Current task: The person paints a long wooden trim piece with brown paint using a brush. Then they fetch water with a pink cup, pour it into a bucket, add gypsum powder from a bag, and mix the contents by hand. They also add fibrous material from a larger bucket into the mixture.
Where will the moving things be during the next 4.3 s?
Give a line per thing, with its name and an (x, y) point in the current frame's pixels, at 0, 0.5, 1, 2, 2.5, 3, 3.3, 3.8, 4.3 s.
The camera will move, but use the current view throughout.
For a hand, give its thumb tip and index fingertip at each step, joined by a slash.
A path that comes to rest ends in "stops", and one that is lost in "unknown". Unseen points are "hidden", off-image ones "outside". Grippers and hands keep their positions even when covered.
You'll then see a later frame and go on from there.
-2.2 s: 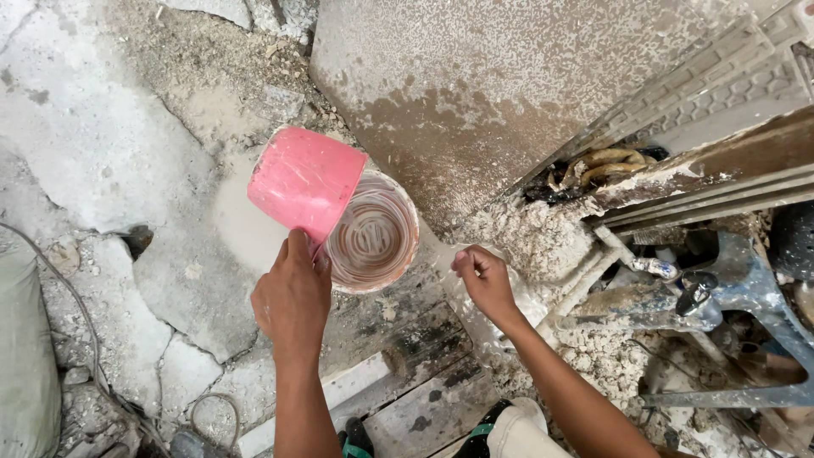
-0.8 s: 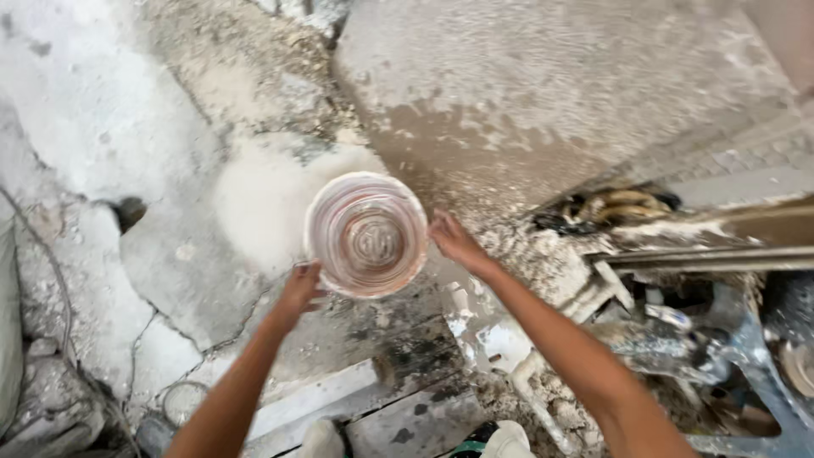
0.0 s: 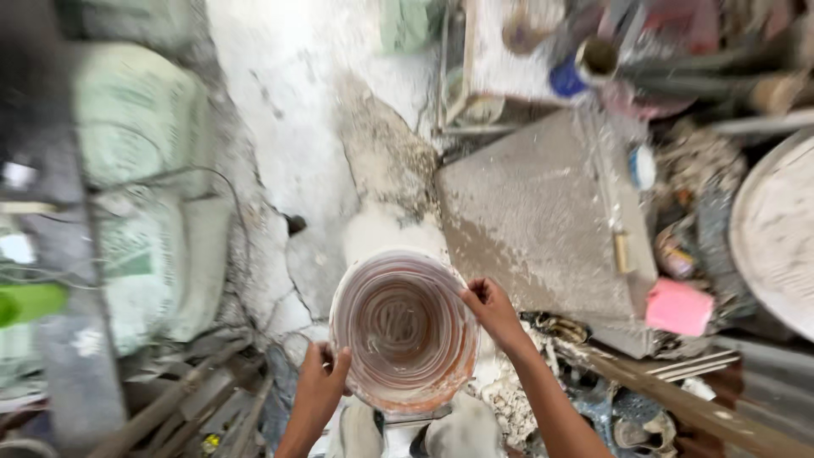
plaster-coated orange bucket: (403, 331) (297, 100) outside outside outside outside outside outside outside
left hand: (347, 347)/(336, 352) (190, 104)/(183, 118) outside outside outside outside outside outside outside
right hand: (461, 289)/(464, 290) (390, 56)/(391, 63) outside outside outside outside outside outside outside

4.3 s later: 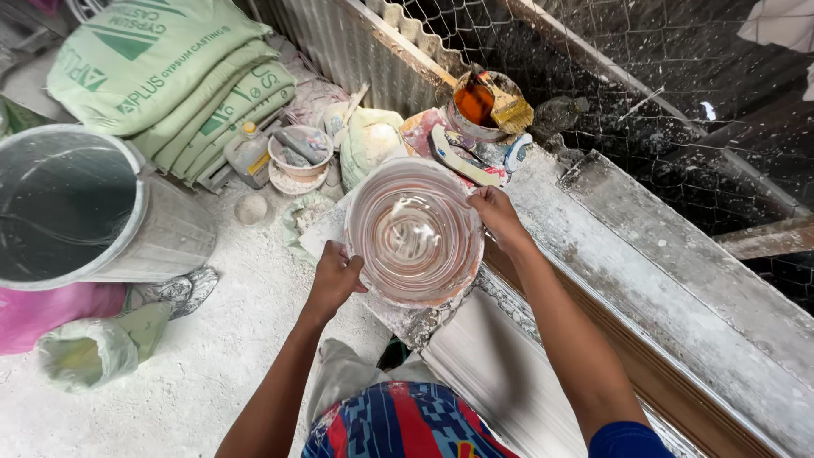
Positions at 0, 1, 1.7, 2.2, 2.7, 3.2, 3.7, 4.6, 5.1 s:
plaster-coated orange bucket: (413, 233) (422, 233) (384, 193) (384, 192) (383, 193) (384, 192) (388, 195) (403, 158) (398, 158)
small white rectangular container: hidden hidden hidden hidden (474, 194) (542, 179) stops
left hand: (360, 255)/(349, 253) (369, 244)/(364, 243) (331, 203)/(331, 202) (328, 200)/(326, 203) (325, 205)/(326, 205) (326, 201)/(327, 201) (334, 200)/(333, 203) (351, 140)/(345, 139) (194, 298)/(201, 293)
right hand: (467, 197)/(470, 200) (485, 210)/(488, 215) (466, 184)/(468, 186) (459, 226)/(460, 211) (495, 213)/(495, 209) (539, 191)/(547, 189) (447, 174)/(453, 176) (465, 150)/(476, 147) (296, 246)/(297, 235)

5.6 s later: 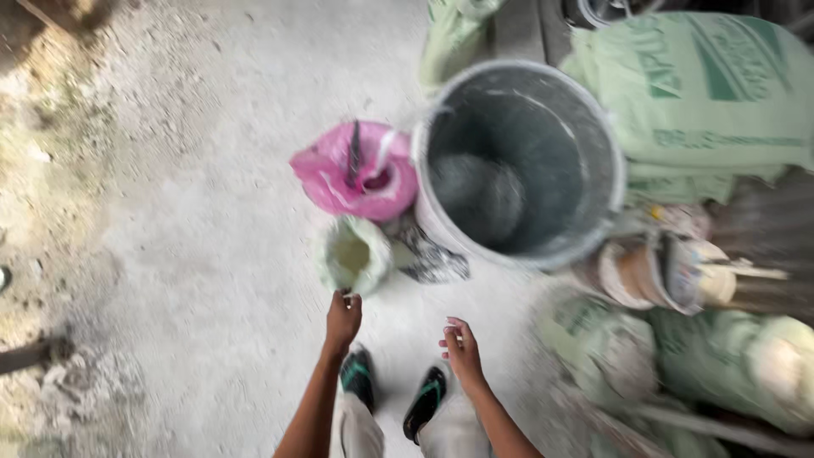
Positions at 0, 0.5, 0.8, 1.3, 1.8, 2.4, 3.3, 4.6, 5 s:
open green gypsum bag: (352, 254) (359, 272) (391, 312) outside outside outside outside outside outside
left hand: (359, 293)/(348, 286) (341, 247)/(327, 252) (356, 303)/(343, 295) outside outside outside outside outside outside
right hand: (445, 328)/(445, 319) (379, 260)/(401, 250) (451, 316)/(465, 306) outside outside outside outside outside outside

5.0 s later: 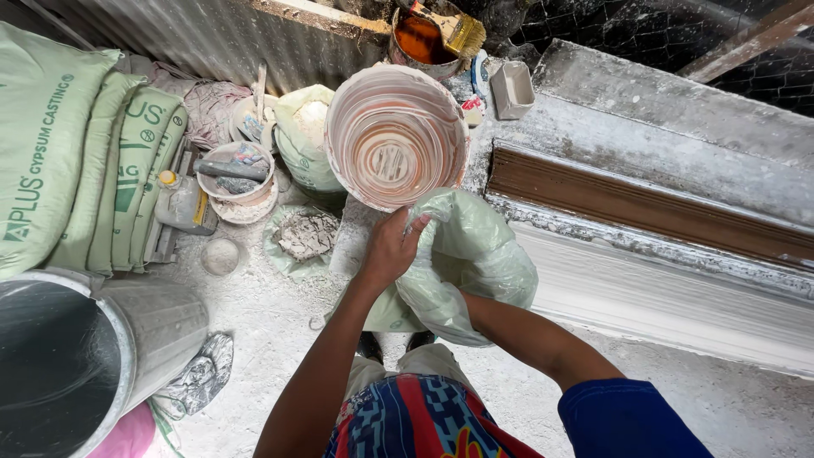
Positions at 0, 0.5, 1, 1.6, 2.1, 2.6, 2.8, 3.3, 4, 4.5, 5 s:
open green gypsum bag: (458, 265) (444, 274) (426, 279) (427, 273) (424, 271) (430, 272) (431, 273) (432, 273) (422, 300) (441, 313) (447, 295)
left hand: (427, 216)/(420, 211) (390, 226)/(379, 243) (370, 213)/(359, 227) (385, 212)/(360, 174) (390, 205)/(391, 184) (390, 205)/(377, 192) (390, 205)/(377, 196) (392, 208)/(372, 205) (319, 262)/(299, 250) (430, 273)/(420, 248) (418, 289)/(417, 262)
right hand: (391, 242)/(372, 239) (425, 247)/(405, 252) (451, 170)/(420, 170) (411, 93)/(380, 86) (394, 91)/(367, 85) (399, 105)/(383, 121) (404, 133)/(411, 127) (453, 236)/(472, 197) (489, 276)/(491, 231) (480, 285)/(499, 233) (452, 262)/(455, 240)

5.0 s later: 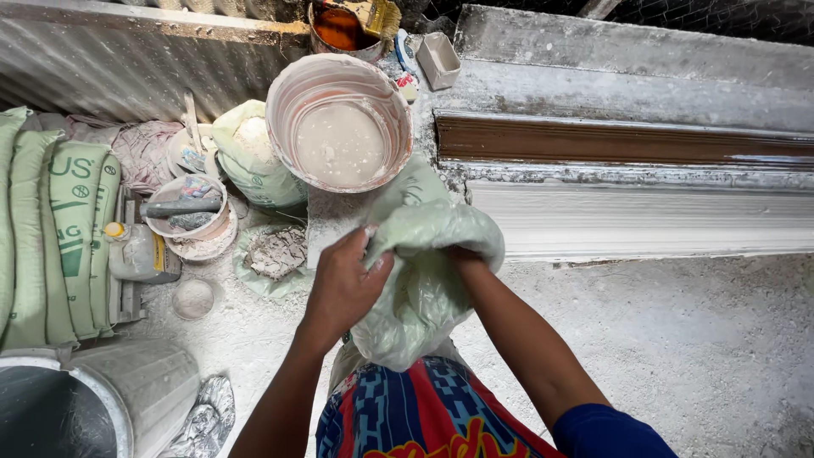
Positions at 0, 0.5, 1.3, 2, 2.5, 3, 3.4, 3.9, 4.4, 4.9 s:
open green gypsum bag: (424, 261) (464, 230) (531, 207) (391, 225) (344, 205) (277, 210) (228, 130) (251, 75) (308, 63) (311, 51)
left hand: (393, 253)/(386, 229) (420, 270)/(415, 226) (442, 143)/(397, 80) (269, 225)/(264, 215) (242, 252)/(218, 244) (237, 145)/(114, 47) (209, 227)/(127, 235) (163, 175)/(151, 166) (227, 100)/(205, 93) (232, 79)/(216, 74)
right hand: (421, 234)/(419, 213) (468, 212)/(473, 185) (476, 188)/(474, 152) (449, 195)/(431, 168) (396, 181)/(429, 82) (262, 235)/(207, 94) (203, 99)/(184, 44) outside (348, 2)/outside (374, 2)/(381, 6)

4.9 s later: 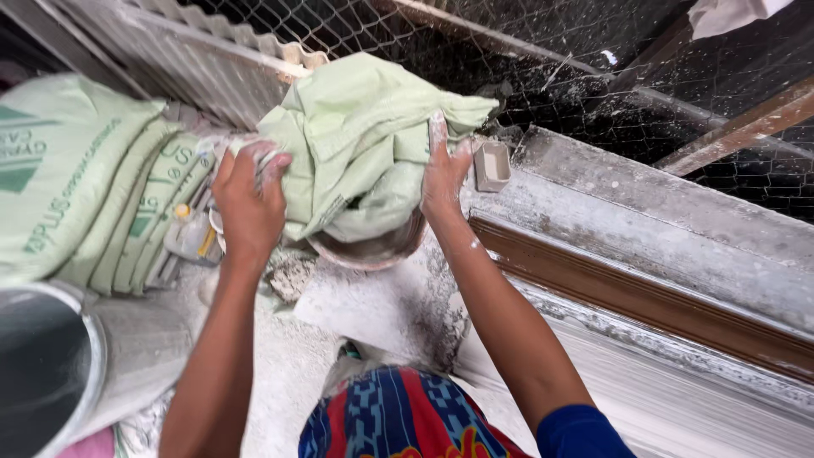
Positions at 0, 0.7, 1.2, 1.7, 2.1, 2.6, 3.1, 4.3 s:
open green gypsum bag: (362, 146) (354, 141) (370, 133) (365, 131) (346, 129) (315, 119) (338, 126) (365, 119)
left hand: (279, 158)/(268, 151) (285, 149)/(269, 142) (283, 132)/(262, 124) (280, 118)/(256, 114) (226, 94)/(210, 93) (159, 119)/(155, 122) (207, 117)/(209, 115) (246, 86)/(242, 79)
right hand: (438, 118)/(448, 120) (448, 105)/(440, 103) (466, 91)/(447, 90) (476, 95)/(451, 92) (482, 102)/(469, 95) (408, 118)/(425, 106) (421, 129)/(431, 116) (462, 127)/(459, 122)

